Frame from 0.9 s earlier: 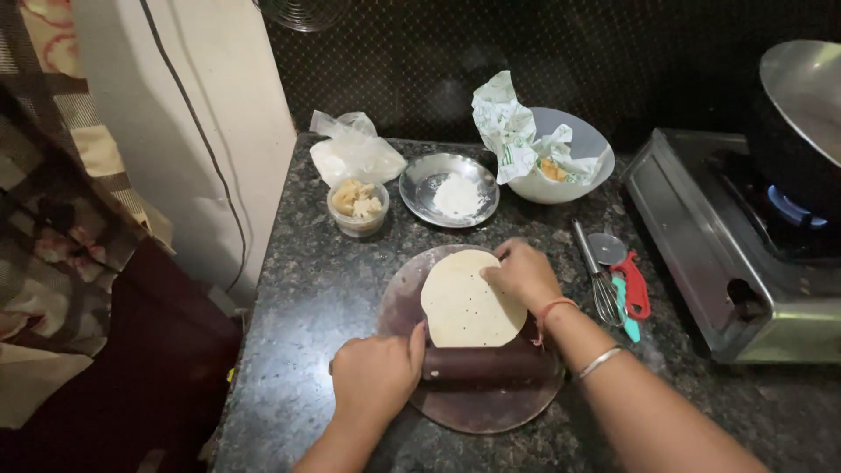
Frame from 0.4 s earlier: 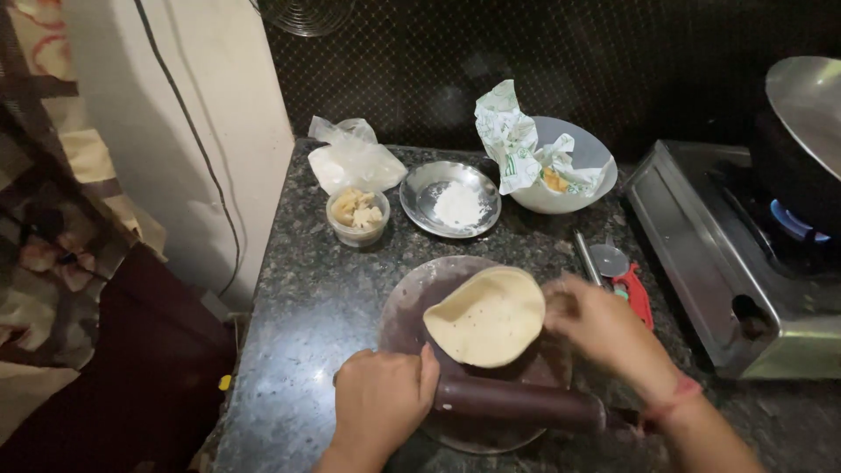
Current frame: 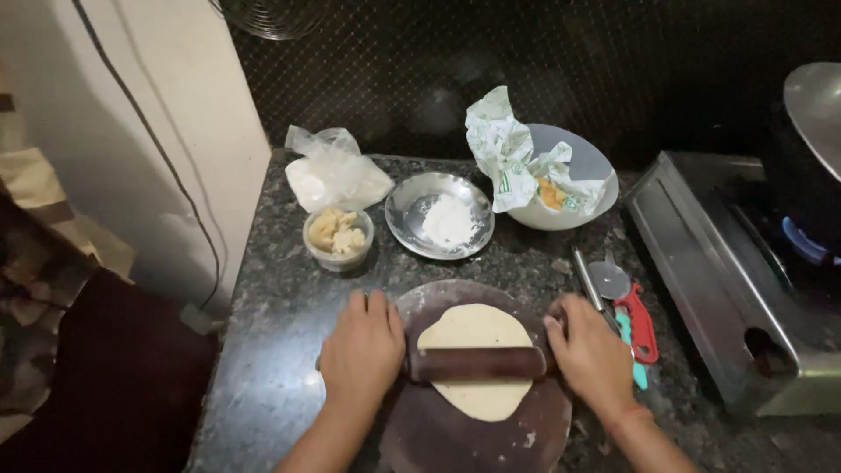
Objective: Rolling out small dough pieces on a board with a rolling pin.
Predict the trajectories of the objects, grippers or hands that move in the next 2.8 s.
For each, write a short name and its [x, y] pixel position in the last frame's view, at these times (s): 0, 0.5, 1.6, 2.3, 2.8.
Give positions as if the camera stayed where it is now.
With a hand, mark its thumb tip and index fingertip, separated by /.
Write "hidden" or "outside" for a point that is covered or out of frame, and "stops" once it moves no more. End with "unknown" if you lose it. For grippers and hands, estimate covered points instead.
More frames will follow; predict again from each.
dark wooden rolling pin: [477, 364] [470, 335] [474, 430] outside [462, 362]
flat round dough piece: [476, 361] [476, 370] [463, 356] [455, 363] [452, 376]
left hand: [393, 305]/[382, 311] [405, 275]/[384, 280] [396, 415]/[375, 452] [424, 449]/outside [393, 289]/[371, 310]
right hand: [549, 323]/[558, 316] [538, 286]/[549, 283] [505, 326]/[524, 297] [537, 390]/[535, 374] [535, 317]/[547, 303]

